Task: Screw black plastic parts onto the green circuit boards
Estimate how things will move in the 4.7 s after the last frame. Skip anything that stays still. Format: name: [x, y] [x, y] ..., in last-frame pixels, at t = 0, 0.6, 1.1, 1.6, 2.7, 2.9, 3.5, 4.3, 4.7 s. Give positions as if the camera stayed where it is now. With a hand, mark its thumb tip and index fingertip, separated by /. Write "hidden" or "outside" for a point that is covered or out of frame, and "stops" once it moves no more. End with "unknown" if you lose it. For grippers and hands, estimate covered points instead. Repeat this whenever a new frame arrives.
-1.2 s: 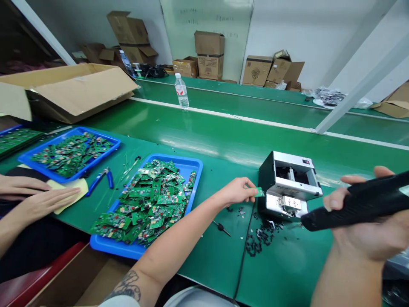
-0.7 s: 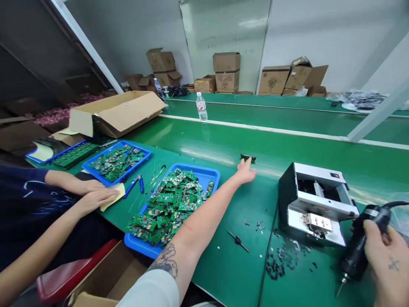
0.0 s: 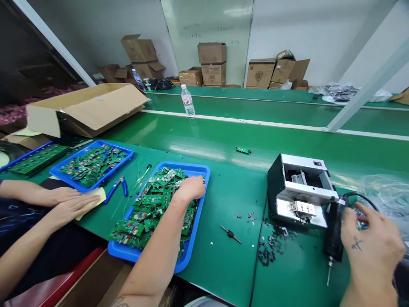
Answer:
black electric screwdriver: [334, 230] [336, 229] [336, 229] [336, 229] [336, 229] [336, 229] [336, 229] [334, 230] [361, 227]
green circuit board: [215, 187] [232, 187] [242, 196] [252, 206] [257, 211] [257, 213] [258, 213] [268, 205] [271, 206]
small black plastic part: hidden hidden [251, 218] [271, 212] [267, 220] [267, 221] [266, 219] [275, 207] [278, 207]
left hand: [205, 185]/[203, 184] [234, 188]/[235, 188] [247, 203]/[249, 194] [260, 210]/[248, 202] [261, 214]/[254, 210] [260, 214]/[254, 212] [259, 216]/[266, 218] [268, 203]/[270, 205] [272, 204]/[271, 205]
right hand: [350, 211]/[359, 202] [256, 219]/[245, 211] [256, 219]/[253, 218] [276, 216]/[273, 207] [271, 224]/[268, 217] [271, 226]/[268, 218] [271, 226]/[267, 219] [339, 211]/[354, 217] [353, 215]/[341, 208]

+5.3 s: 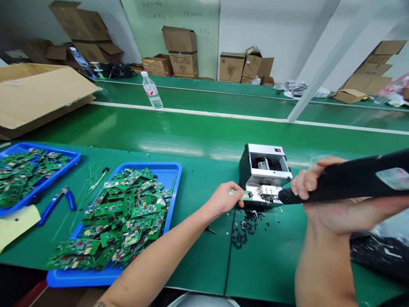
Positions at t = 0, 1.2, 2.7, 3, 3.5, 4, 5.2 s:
black electric screwdriver: [348, 181] [314, 162] [320, 169] [324, 172] [325, 185] [308, 171] [298, 199]
green circuit board: [243, 195] [245, 197] [246, 198] [246, 198] [247, 198] [247, 197] [232, 187]
small black plastic part: [250, 194] [251, 195] [252, 196] [252, 196] [252, 196] [251, 196] [212, 207]
left hand: [243, 193]/[242, 195] [245, 193]/[244, 196] [245, 194]/[245, 198] [245, 195]/[244, 198] [245, 195]/[245, 198] [247, 194]/[246, 198] [234, 188]/[231, 190]
right hand: outside/[321, 165] [401, 163]/[290, 148] [406, 179]/[297, 161] [390, 188]/[294, 168] outside/[302, 168] [382, 187]/[280, 164] [294, 186]/[297, 191]

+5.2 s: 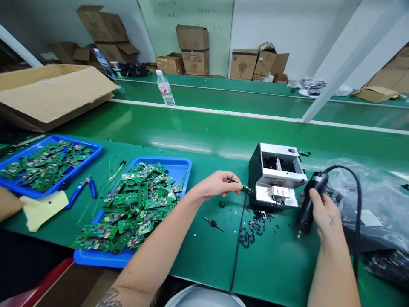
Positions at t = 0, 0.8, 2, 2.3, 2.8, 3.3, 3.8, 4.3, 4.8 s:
green circuit board: [242, 186] [237, 185] [248, 214] [249, 218] [249, 220] [251, 212] stops
left hand: [244, 187]/[240, 189] [244, 186]/[237, 192] [251, 222]/[252, 216] [249, 225]/[252, 219] [251, 227]/[253, 223] [255, 218]/[256, 215] stops
right hand: [308, 189]/[310, 195] [261, 221]/[255, 218] [262, 215]/[260, 214] [262, 216]/[260, 214] [262, 216]/[259, 214] [265, 217]/[264, 215] [265, 215]/[265, 215] [264, 218]/[265, 216] [263, 219]/[264, 218]

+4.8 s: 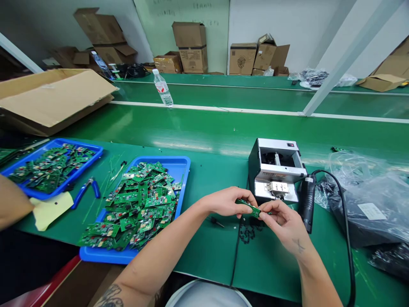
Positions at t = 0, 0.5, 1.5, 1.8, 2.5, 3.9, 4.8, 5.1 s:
black electric screwdriver: [307, 205] [307, 205] [305, 203] [338, 204] [356, 172] [312, 154] [347, 171] [346, 173]
green circuit board: [250, 207] [249, 206] [248, 188] [250, 190] stops
small black plastic part: [258, 212] [258, 211] [253, 189] [255, 191] stops
left hand: [252, 212]/[256, 210] [254, 211]/[255, 208] [251, 190]/[251, 189] [256, 191]/[253, 191] [257, 191]/[251, 190] [257, 191]/[254, 194] stops
right hand: [262, 214]/[264, 213] [262, 214]/[266, 214] [298, 191]/[311, 191] [331, 194]/[321, 188] outside/[313, 163] [381, 157]/[281, 153] outside/[310, 165] outside/[307, 166]

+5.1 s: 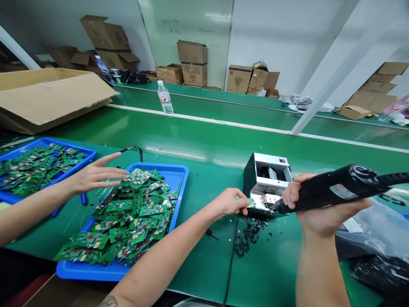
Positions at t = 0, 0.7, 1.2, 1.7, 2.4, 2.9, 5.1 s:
black electric screwdriver: [329, 189] [317, 181] [309, 182] [330, 190] [286, 212] [295, 215] [295, 215]
green circuit board: [248, 203] [248, 203] [248, 203] [247, 199] [230, 156] [237, 157] hidden
left hand: [253, 203]/[249, 205] [254, 203]/[249, 207] [254, 203]/[250, 208] [250, 199]/[245, 199] [236, 164]/[228, 151] [230, 197]/[233, 193] unknown
right hand: [388, 208]/[298, 181] [374, 196]/[284, 173] [364, 197]/[279, 182] [384, 190]/[315, 169] [282, 198]/[286, 195] [335, 200]/[329, 194] [389, 210]/[393, 208]

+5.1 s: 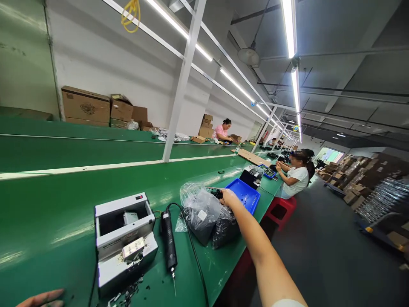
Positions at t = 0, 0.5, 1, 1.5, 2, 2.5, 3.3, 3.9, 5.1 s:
handful of black plastic parts: [217, 194] [201, 207] [162, 239] outside outside hidden hidden hidden hidden

